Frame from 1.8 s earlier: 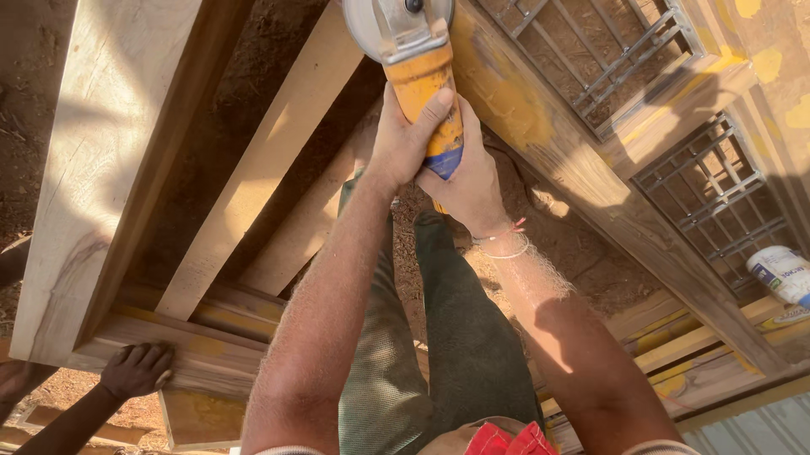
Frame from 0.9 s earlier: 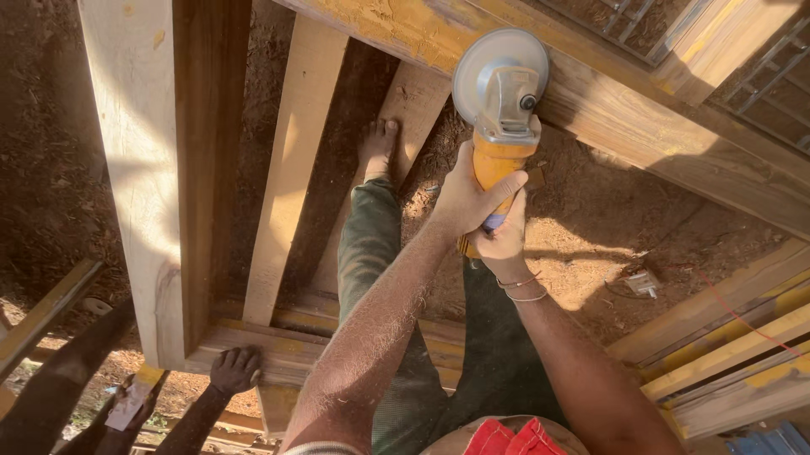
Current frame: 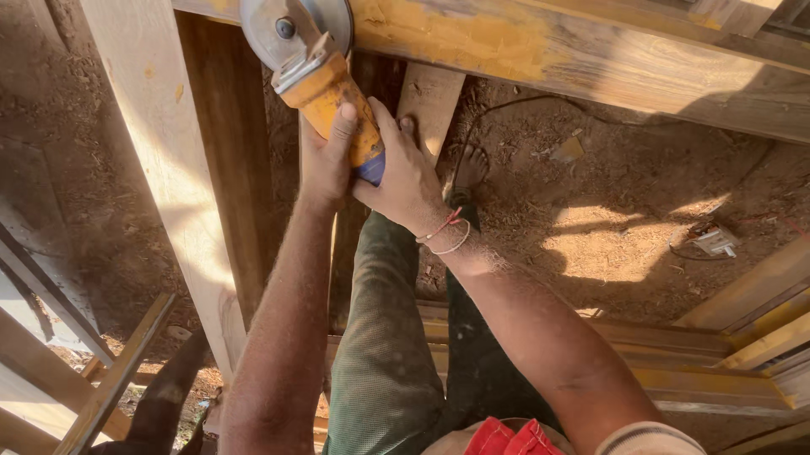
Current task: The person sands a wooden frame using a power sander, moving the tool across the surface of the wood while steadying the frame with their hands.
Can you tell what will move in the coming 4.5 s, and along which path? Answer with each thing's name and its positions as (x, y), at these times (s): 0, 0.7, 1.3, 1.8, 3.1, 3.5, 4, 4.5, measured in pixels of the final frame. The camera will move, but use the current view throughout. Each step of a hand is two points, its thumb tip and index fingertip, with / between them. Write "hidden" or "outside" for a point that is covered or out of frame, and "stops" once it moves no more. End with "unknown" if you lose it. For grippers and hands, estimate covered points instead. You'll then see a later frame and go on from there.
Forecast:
yellow power sander with grey disc: (313, 78) (653, 167) (408, 103) (300, 72) (489, 81) (286, 43) (170, 24) (649, 133)
left hand: (345, 111)/(336, 88) (657, 201)/(615, 166) (441, 134)/(399, 102) (332, 114)/(295, 85) (511, 128)/(471, 87) (319, 86)/(290, 62) (212, 65)/(216, 42) (668, 175)/(628, 132)
right hand: (358, 183)/(377, 96) (577, 226)/(629, 189) (377, 191)/(422, 131) (286, 183)/(332, 111) (435, 176)/(491, 126) (283, 162)/(330, 84) (234, 143)/(250, 50) (591, 200)/(632, 165)

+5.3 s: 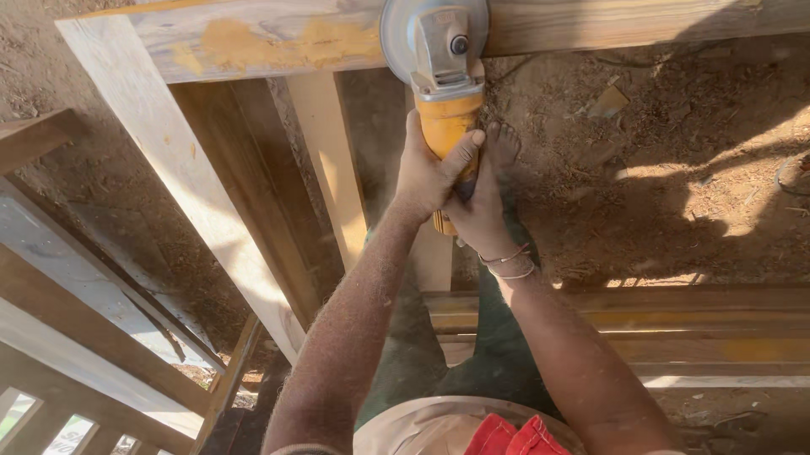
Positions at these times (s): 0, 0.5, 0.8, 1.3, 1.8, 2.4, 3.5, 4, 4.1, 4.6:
yellow power sander with grey disc: (449, 101) (274, 123) (177, 122) (230, 134) (252, 151) (233, 136) (253, 138) (181, 117) (84, 111) (331, 119)
left hand: (479, 141)/(442, 120) (296, 151)/(275, 135) (203, 147)/(191, 132) (249, 165)/(249, 132) (267, 173)/(255, 141) (245, 168)/(233, 144) (270, 174)/(267, 142) (188, 145)/(198, 121) (105, 133)/(132, 112) (338, 155)/(329, 121)
right hand: (436, 186)/(489, 130) (303, 205)/(318, 144) (218, 203)/(221, 137) (269, 212)/(264, 148) (269, 220)/(268, 158) (271, 214)/(271, 156) (291, 219)/(290, 157) (239, 198)/(226, 131) (180, 185)/(159, 112) (344, 199)/(352, 144)

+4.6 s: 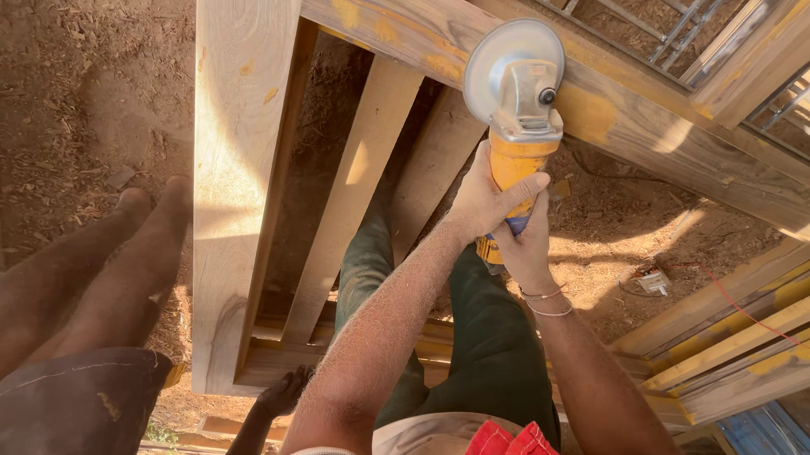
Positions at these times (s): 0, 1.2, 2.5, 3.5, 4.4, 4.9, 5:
yellow power sander with grey disc: (524, 143) (597, 187) (412, 106) (728, 217) (461, 142) (310, 84) (341, 97)
left hand: (541, 180)/(510, 141) (637, 218)/(616, 186) (437, 144)/(408, 110) (737, 254)/(689, 200) (494, 178)/(459, 149) (348, 123)/(337, 97) (372, 134)/(360, 108)
right hand: (489, 211)/(524, 169) (578, 246)/(618, 210) (397, 194)/(444, 136) (665, 249)/(691, 237) (433, 217)/(482, 170) (335, 193)/(375, 124) (364, 200)/(404, 133)

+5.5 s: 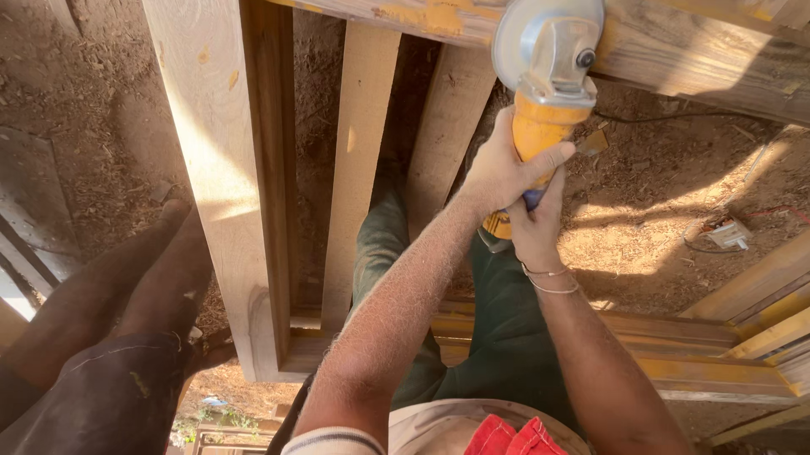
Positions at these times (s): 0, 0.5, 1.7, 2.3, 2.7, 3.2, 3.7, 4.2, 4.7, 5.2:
yellow power sander with grey disc: (553, 107) (331, 65) (392, 23) (348, 32) (604, 96) outside outside (541, 83) (380, 65) (336, 49)
left hand: (564, 157)/(523, 118) (357, 108)/(334, 82) (419, 63)/(390, 34) (382, 61)/(363, 33) (640, 131)/(602, 92) outside/(799, 144) outside/(780, 138) (579, 129)/(540, 103) (406, 112)/(383, 87) (368, 86)/(355, 63)
right hand: (508, 191)/(547, 152) (335, 167)/(372, 103) (395, 139)/(431, 67) (375, 142)/(401, 59) (573, 178)/(614, 127) (750, 209)/(794, 178) (762, 195)/(762, 173) (505, 185)/(556, 134) (372, 173)/(417, 110) (365, 162)/(398, 81)

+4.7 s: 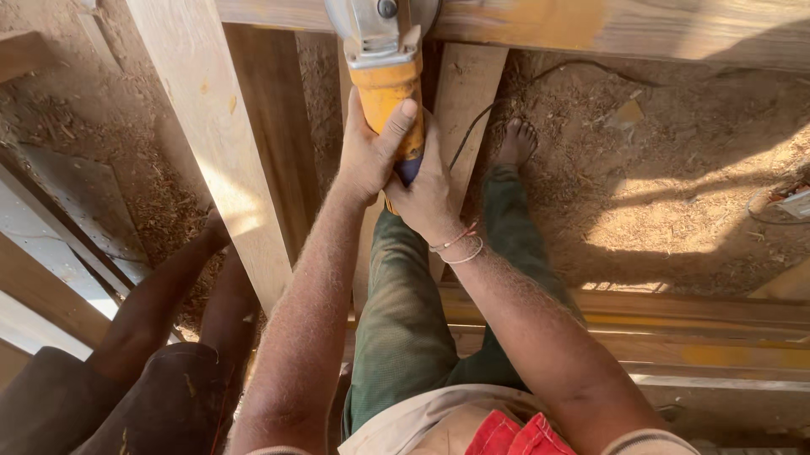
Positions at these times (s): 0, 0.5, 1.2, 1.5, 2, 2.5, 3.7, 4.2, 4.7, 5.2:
yellow power sander with grey disc: (385, 70) (343, 59) (630, 90) (442, 71) (234, 44) (504, 101) (531, 78) (663, 100) (748, 96) (438, 75)
left hand: (410, 112)/(390, 90) (374, 91)/(363, 69) (650, 135)/(593, 91) (469, 109)/(432, 77) (268, 73)/(261, 51) (530, 136)/(500, 94) (555, 114)/(526, 79) (717, 121)/(675, 81) (761, 142)/(687, 108) (472, 112)/(436, 85)
right hand: (383, 170)/(422, 108) (376, 160)/(402, 83) (562, 174)/(614, 138) (420, 165)/(465, 109) (272, 143)/(294, 65) (486, 181)/(520, 126) (514, 165)/(548, 110) (638, 176)/(671, 132) (697, 165)/(715, 130) (432, 171)/(470, 110)

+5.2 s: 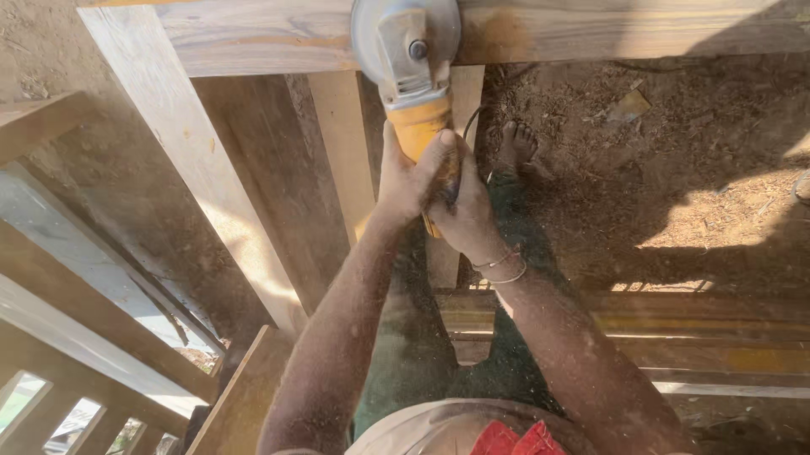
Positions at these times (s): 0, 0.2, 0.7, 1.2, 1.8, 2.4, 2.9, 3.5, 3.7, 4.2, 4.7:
yellow power sander with grey disc: (418, 107) (325, 108) (640, 135) outside (506, 98) (571, 127) (564, 109) (391, 117) (577, 130) outside (758, 88)
left hand: (447, 140)/(419, 115) (348, 139)/(338, 115) (677, 169)/(640, 123) outside (547, 128)/(505, 95) (597, 168)/(558, 127) (584, 155)/(534, 123) (421, 147)/(413, 120) (610, 168)/(575, 120) outside (777, 140)/(707, 101)
right hand: (420, 195)/(454, 136) (352, 195)/(372, 129) (607, 209)/(650, 159) outside (499, 186)/(540, 124) (541, 203)/(578, 152) (533, 174)/(542, 129) (415, 203)/(450, 135) (553, 211)/(609, 150) outside (713, 177)/(767, 134)

